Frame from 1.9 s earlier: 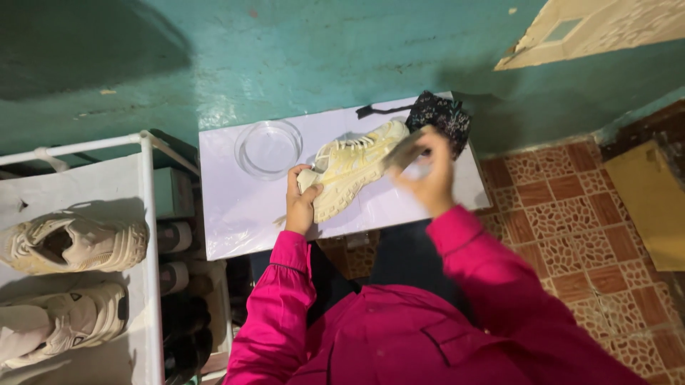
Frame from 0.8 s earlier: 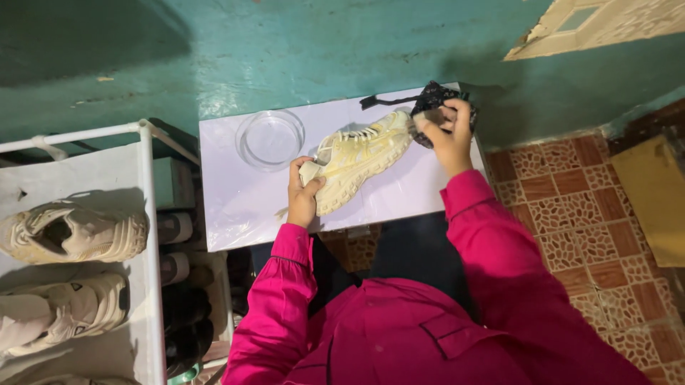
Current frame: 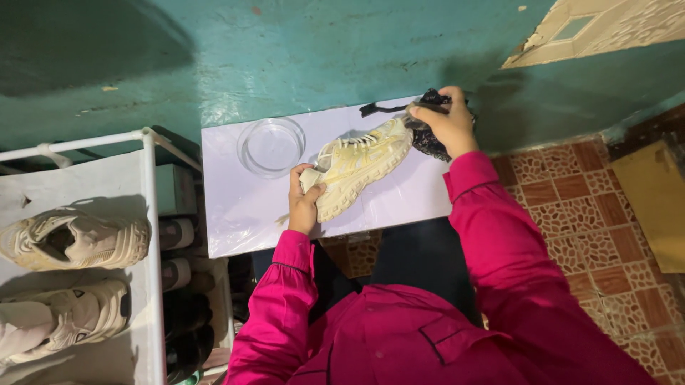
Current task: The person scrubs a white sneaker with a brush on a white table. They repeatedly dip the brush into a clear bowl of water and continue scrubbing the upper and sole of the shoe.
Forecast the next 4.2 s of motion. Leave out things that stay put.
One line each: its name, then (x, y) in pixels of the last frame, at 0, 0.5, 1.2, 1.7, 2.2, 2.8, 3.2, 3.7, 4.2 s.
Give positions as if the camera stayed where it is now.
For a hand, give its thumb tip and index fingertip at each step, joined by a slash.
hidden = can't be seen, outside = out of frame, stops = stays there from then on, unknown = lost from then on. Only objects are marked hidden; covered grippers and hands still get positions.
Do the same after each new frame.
brown scrubbing brush: (426, 112) (423, 112) (407, 153) (415, 148) (397, 158) (400, 139) (410, 133) (411, 133) (417, 130)
right hand: (413, 110)/(439, 92) (411, 118)/(434, 95) (393, 176)/(418, 149) (400, 168)/(430, 145) (381, 182)/(404, 150) (386, 158)/(412, 118) (396, 145)/(422, 113) (397, 148)/(423, 118) (403, 138)/(421, 117)

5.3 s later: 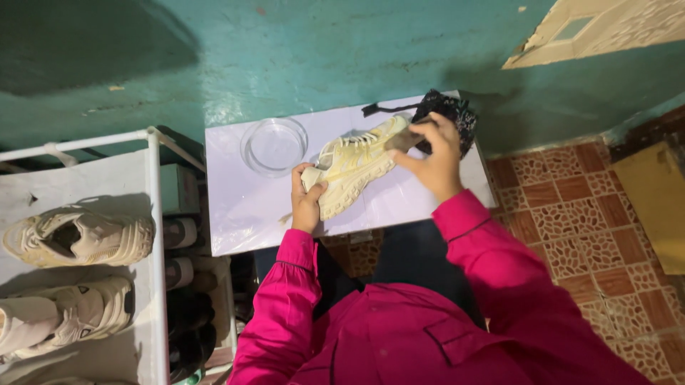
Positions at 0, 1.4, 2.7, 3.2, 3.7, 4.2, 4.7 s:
cream-white sneaker: (354, 165) (356, 164) (359, 167) (361, 168) (361, 166) (370, 170) (368, 162)
brown scrubbing brush: (405, 139) (400, 158) (403, 158) (400, 160) (410, 150) (433, 148) (404, 169)
left hand: (324, 184)/(311, 166) (328, 189)/(314, 172) (332, 193)/(317, 175) (337, 199)/(322, 179) (339, 199)/(324, 181) (350, 204)/(340, 182) (351, 199)/(327, 173)
right hand: (394, 153)/(413, 129) (387, 182)/(408, 151) (391, 179)/(413, 141) (386, 181)/(407, 143) (397, 167)/(417, 133) (418, 162)/(452, 136) (386, 192)/(409, 168)

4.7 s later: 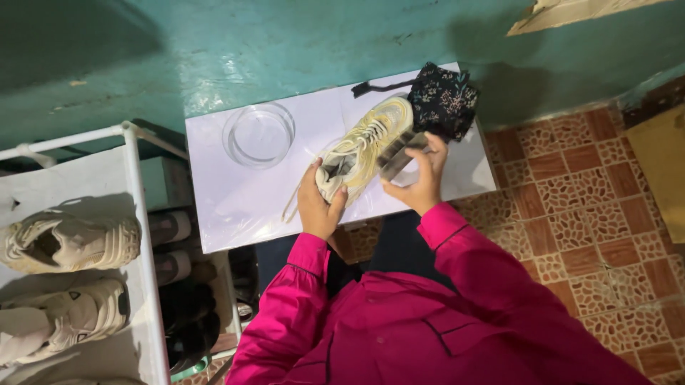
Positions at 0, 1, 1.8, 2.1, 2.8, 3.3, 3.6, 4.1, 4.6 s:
brown scrubbing brush: (401, 153) (405, 151) (400, 153) (402, 153) (402, 150) (389, 161) (396, 149) (396, 153) (384, 162)
left hand: (345, 188)/(318, 161) (358, 199)/(323, 162) (358, 198)/(322, 159) (358, 198)/(322, 159) (358, 196)/(321, 161) (358, 194)/(321, 159) (359, 193)/(321, 157) (358, 193)/(320, 159) (352, 190)/(322, 161)
right hand: (383, 179)/(406, 153) (390, 173)/(413, 152) (385, 179)/(407, 156) (384, 177)/(408, 153) (384, 172)/(412, 144) (376, 189)/(390, 158) (379, 175)/(403, 142) (378, 179)/(402, 147) (374, 190)/(390, 156)

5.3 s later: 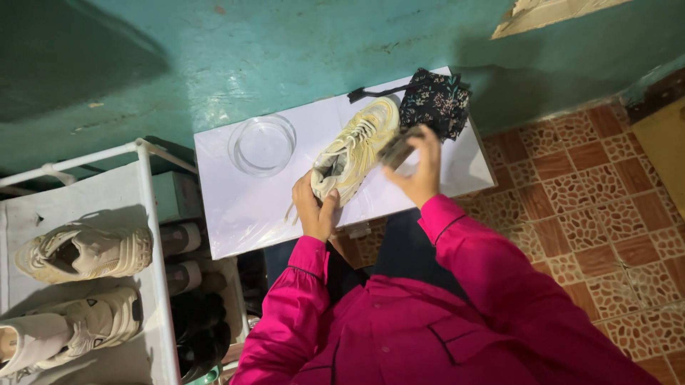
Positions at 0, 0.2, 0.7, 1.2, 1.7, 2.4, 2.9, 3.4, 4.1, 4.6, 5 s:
brown scrubbing brush: (399, 148) (399, 149) (399, 147) (393, 152) (387, 151) (385, 152) (394, 142) (403, 137) (406, 135) (387, 151) (390, 147)
left hand: (336, 191)/(317, 169) (343, 192)/(318, 168) (344, 192)/(316, 168) (343, 193)/(320, 173) (355, 198)/(334, 179) (349, 194)/(337, 179) stops
right hand: (384, 168)/(410, 143) (380, 171)/(408, 146) (383, 172)/(408, 149) (377, 174)/(396, 152) (373, 178)/(391, 150) (371, 176)/(388, 150) (380, 164)/(400, 139) (385, 152)/(410, 134) (389, 151)/(415, 130) (372, 176)/(390, 149) (376, 169)/(391, 139)

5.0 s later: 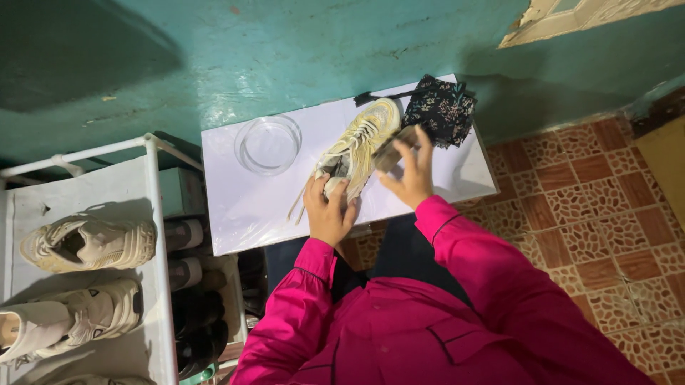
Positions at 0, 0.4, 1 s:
brown scrubbing brush: (394, 150) (396, 142) (384, 137)
right hand: (379, 172)/(395, 142) (384, 160)/(406, 125) (377, 165)/(382, 110)

